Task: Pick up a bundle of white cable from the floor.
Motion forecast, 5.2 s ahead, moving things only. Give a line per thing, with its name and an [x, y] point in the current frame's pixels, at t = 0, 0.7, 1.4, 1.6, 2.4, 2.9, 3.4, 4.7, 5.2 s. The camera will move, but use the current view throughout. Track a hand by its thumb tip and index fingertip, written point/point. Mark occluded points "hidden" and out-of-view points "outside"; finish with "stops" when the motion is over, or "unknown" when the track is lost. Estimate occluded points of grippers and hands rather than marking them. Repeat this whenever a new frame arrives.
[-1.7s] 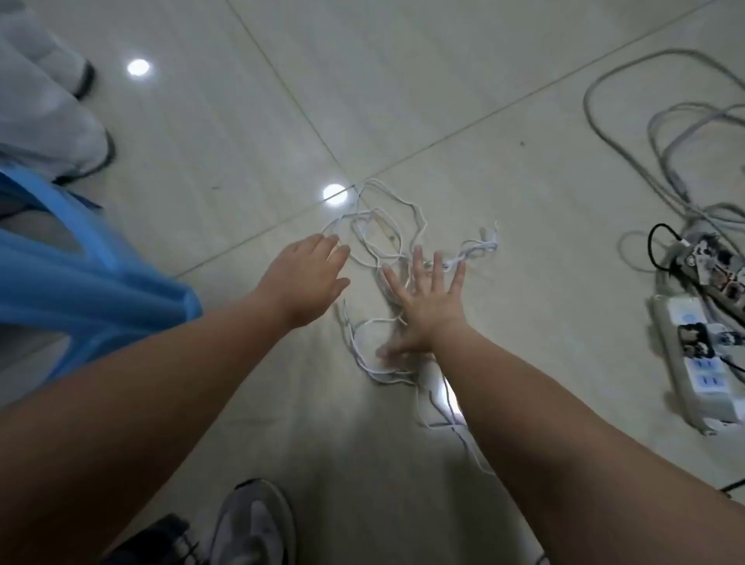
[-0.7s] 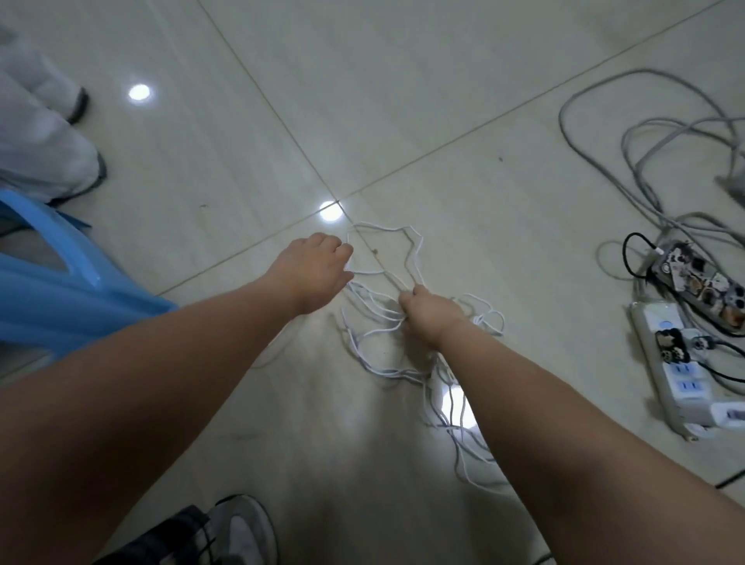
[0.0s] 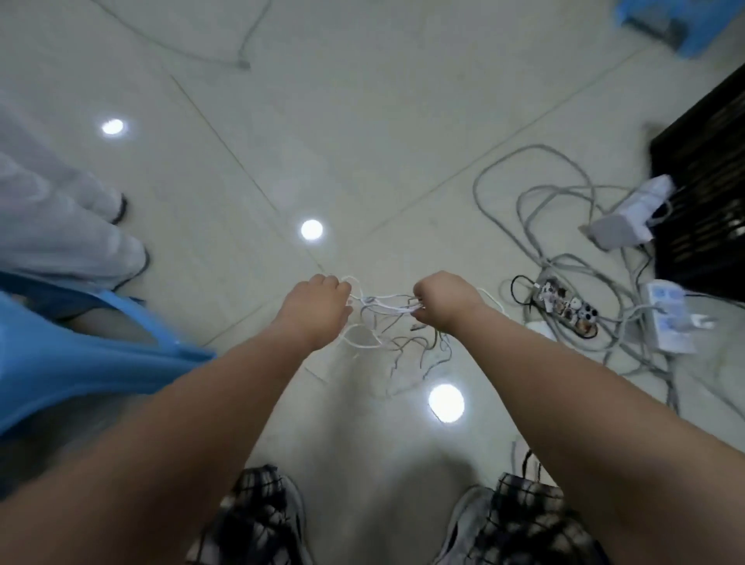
white cable bundle: [402, 317] hidden hidden hidden outside outside outside outside outside

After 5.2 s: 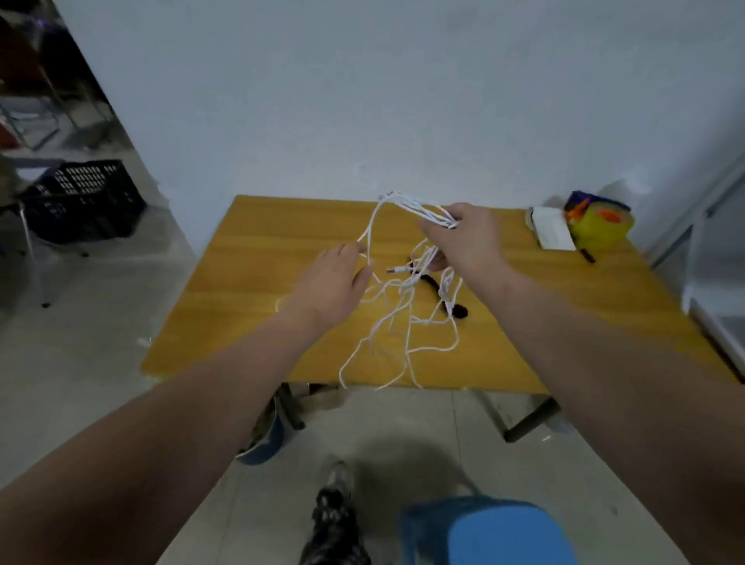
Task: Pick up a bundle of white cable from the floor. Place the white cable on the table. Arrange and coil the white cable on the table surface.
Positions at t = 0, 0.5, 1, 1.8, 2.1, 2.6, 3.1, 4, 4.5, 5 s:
white cable bundle: [419, 262] [438, 63] [461, 154] [472, 241] [503, 266] [511, 276] [525, 244] [502, 261] [516, 271] [518, 272]
black strap roll: [446, 301] [446, 301] [446, 301] [451, 308] [442, 322] [458, 321] stops
left hand: [365, 267]/[359, 248] [398, 106]/[393, 89] [426, 155]/[425, 147] [463, 287]/[453, 277] [443, 307]/[434, 296] [498, 280]/[484, 278] [510, 235]/[513, 222] [486, 236]/[485, 217] [496, 240]/[489, 236] [506, 246]/[501, 241]
right hand: [421, 221]/[438, 232] [460, 25]/[478, 42] [472, 133]/[483, 141] [482, 232]/[494, 235] [504, 273]/[513, 272] [511, 284]/[516, 276] [537, 246]/[531, 251] [510, 254]/[518, 247] [527, 254]/[517, 242] [532, 230]/[517, 232]

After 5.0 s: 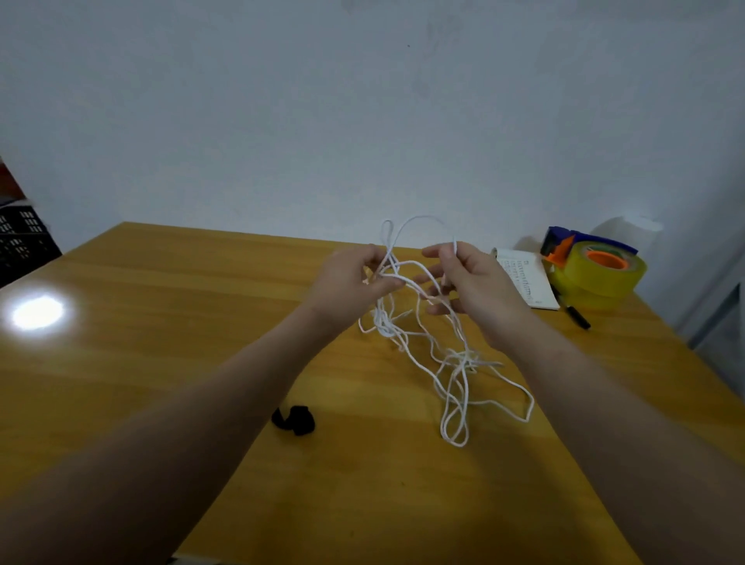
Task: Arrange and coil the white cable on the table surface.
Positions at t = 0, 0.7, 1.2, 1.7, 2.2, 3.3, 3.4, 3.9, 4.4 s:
white cable bundle: [425, 324] [428, 339] [421, 344] [430, 347] [444, 357] [428, 349] [432, 352] [442, 358] [433, 345]
left hand: [402, 277]/[395, 267] [341, 244]/[333, 248] [401, 223]/[383, 231] [340, 298]/[329, 298] [334, 249]/[338, 275] [331, 193]/[362, 199] [297, 187]/[324, 184] [383, 215]/[398, 227] [384, 193]/[372, 243]
right hand: [441, 245]/[421, 252] [461, 283]/[473, 281] [385, 294]/[389, 267] [456, 251]/[437, 254] [477, 317]/[482, 328] [398, 293]/[414, 316] [410, 296]/[418, 310] [381, 295]/[369, 293] [372, 247]/[375, 220]

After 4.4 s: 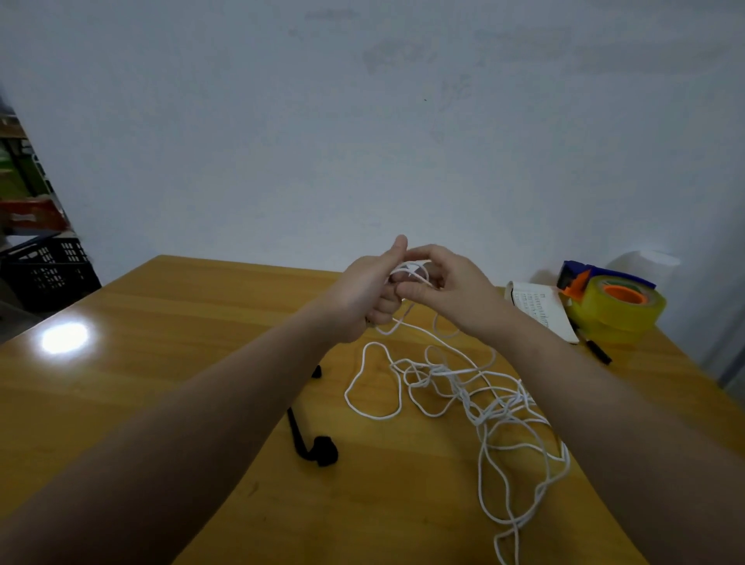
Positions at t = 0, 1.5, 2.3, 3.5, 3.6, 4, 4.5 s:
white cable bundle: [454, 379] [452, 383] [453, 394] [451, 385] [451, 385] [445, 383] [445, 389]
left hand: [406, 236]/[396, 282] [366, 229]/[359, 262] [364, 224]/[379, 245] [407, 268]/[383, 302] [403, 270]/[383, 301] [388, 264]/[381, 293] [391, 255]/[372, 290]
right hand: [396, 285]/[398, 260] [410, 304]/[430, 284] [393, 345]/[391, 321] [412, 285]/[407, 301] [398, 311]/[406, 311] [416, 291]/[414, 303] [436, 277]/[432, 296]

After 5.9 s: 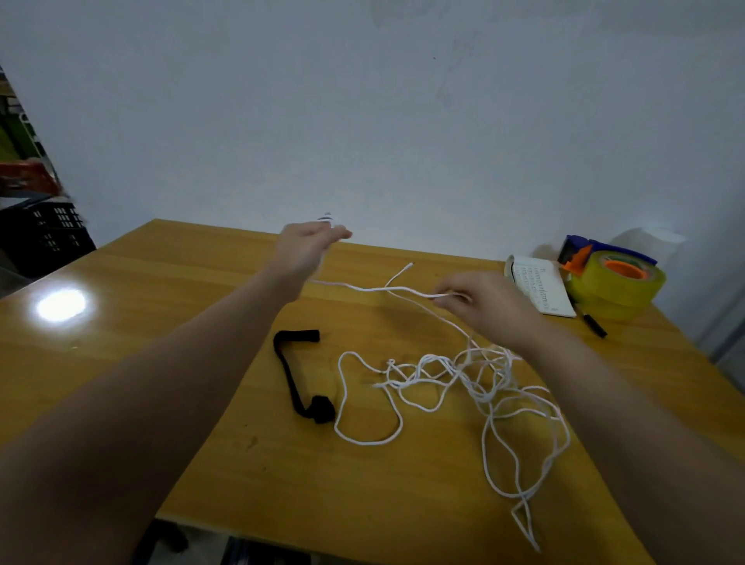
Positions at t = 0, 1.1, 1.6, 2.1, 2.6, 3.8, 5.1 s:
left hand: [348, 230]/[354, 234] [425, 281]/[433, 298] [413, 220]/[393, 267] [401, 217]/[396, 258] [414, 229]/[404, 260] [360, 205]/[367, 223] [436, 255]/[411, 285]
right hand: [432, 298]/[422, 295] [425, 231]/[416, 232] [447, 239]/[444, 246] [428, 249]/[422, 269] [446, 228]/[448, 271] [430, 310]/[416, 297] [431, 283]/[435, 286]

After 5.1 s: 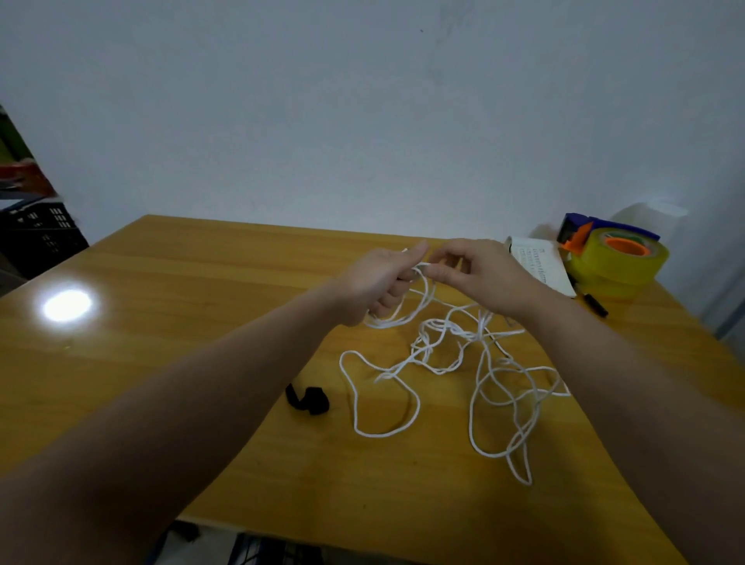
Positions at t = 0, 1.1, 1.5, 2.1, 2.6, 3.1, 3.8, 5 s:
white cable bundle: [448, 344] [429, 353] [426, 352] [442, 356] [447, 333] [451, 348] [457, 369] [463, 363]
left hand: [426, 238]/[401, 270] [420, 237]/[398, 265] [404, 223]/[384, 254] [403, 234]/[379, 256] [363, 234]/[352, 247] [379, 240]/[357, 280] [377, 193]/[386, 207] [458, 259]/[451, 277]
right hand: [421, 268]/[427, 271] [418, 268]/[411, 273] [401, 289]/[423, 273] [413, 261]/[417, 274] [450, 273]/[446, 256] [487, 279]/[482, 280] [455, 329]/[424, 322] [421, 276]/[460, 248]

